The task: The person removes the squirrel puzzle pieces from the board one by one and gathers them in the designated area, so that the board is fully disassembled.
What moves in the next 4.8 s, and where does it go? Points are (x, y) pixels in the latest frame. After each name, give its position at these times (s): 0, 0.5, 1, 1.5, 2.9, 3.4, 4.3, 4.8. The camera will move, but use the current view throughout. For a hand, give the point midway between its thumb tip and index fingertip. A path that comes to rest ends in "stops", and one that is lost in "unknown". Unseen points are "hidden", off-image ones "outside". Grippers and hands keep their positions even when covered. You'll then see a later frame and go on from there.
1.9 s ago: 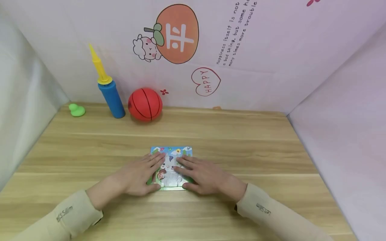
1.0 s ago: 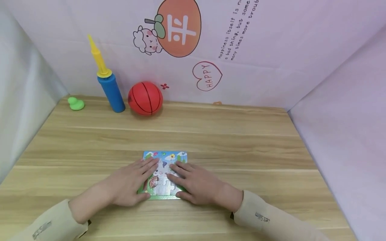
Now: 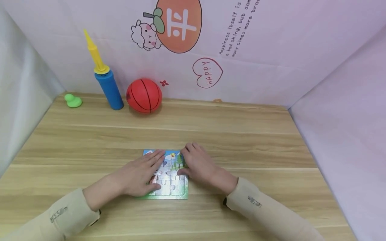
puzzle piece with small trees and sky: (177, 163) (177, 163) (176, 160) (177, 158) (230, 147) (242, 148) (238, 149) (238, 149)
right hand: (183, 163) (182, 162) (182, 162) (180, 160) (231, 145) (242, 146) (241, 147) (217, 141)

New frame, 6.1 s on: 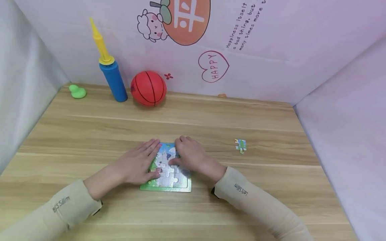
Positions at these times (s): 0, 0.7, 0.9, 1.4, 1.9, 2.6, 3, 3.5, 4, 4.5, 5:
blue sky puzzle piece: (168, 154) (169, 153) (168, 153) (171, 149) (218, 138) (222, 143) stops
right hand: (176, 155) (178, 154) (177, 153) (179, 151) (226, 138) (229, 141) (229, 141) (228, 141) (227, 139) (182, 146) (161, 157)

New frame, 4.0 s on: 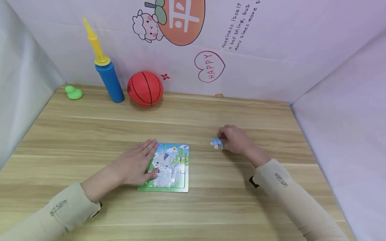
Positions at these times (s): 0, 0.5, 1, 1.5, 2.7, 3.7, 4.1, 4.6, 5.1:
puzzle piece with treetop and squirrel ear: (153, 155) (153, 155) (153, 155) (153, 155) (153, 150) (200, 143) stops
left hand: (162, 160) (160, 159) (154, 157) stops
right hand: (224, 139) (179, 146) (158, 157) (158, 160) (155, 151) (203, 139) (202, 140) (202, 140) (185, 154)

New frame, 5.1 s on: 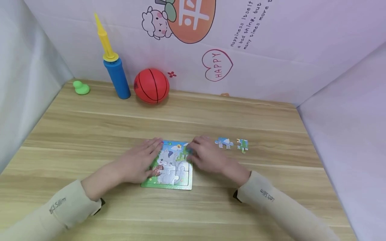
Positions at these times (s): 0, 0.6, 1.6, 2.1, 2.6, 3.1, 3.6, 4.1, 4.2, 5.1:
puzzle piece with gray squirrel tail: (180, 165) (180, 165) (180, 163) (179, 164) (182, 163) (237, 158) (244, 163) (244, 164) (244, 164) hidden
left hand: (164, 159) (170, 170) (170, 169) unknown
right hand: (191, 153) (184, 167) (184, 165) (185, 166) (190, 161) (244, 158) (249, 161) (248, 161) (248, 161) (229, 152)

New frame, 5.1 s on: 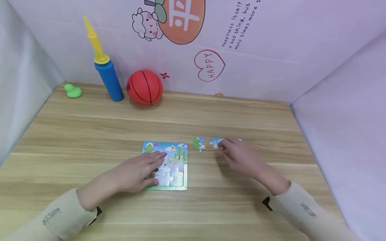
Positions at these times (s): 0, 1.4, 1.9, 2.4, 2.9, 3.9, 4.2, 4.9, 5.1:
puzzle piece with gray squirrel face: (165, 165) (165, 165) (163, 163) (164, 162) (209, 151) (221, 164) stops
left hand: (166, 171) (156, 166) unknown
right hand: (223, 152) (165, 165) (165, 165) (168, 158) (214, 146) (225, 158) stops

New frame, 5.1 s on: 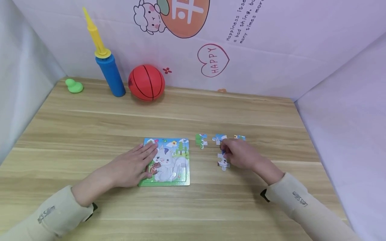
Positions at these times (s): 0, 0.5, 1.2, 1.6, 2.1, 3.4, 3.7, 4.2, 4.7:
green and brown puzzle piece: hidden hidden (150, 162) (150, 160) (149, 159) (203, 160) (203, 159) (203, 159) (200, 159)
left hand: (160, 162) (160, 161) (152, 157) (152, 158) unknown
right hand: (228, 154) (195, 148) (160, 166) (159, 165) (158, 162) (210, 158) (211, 156) (211, 157) (196, 160)

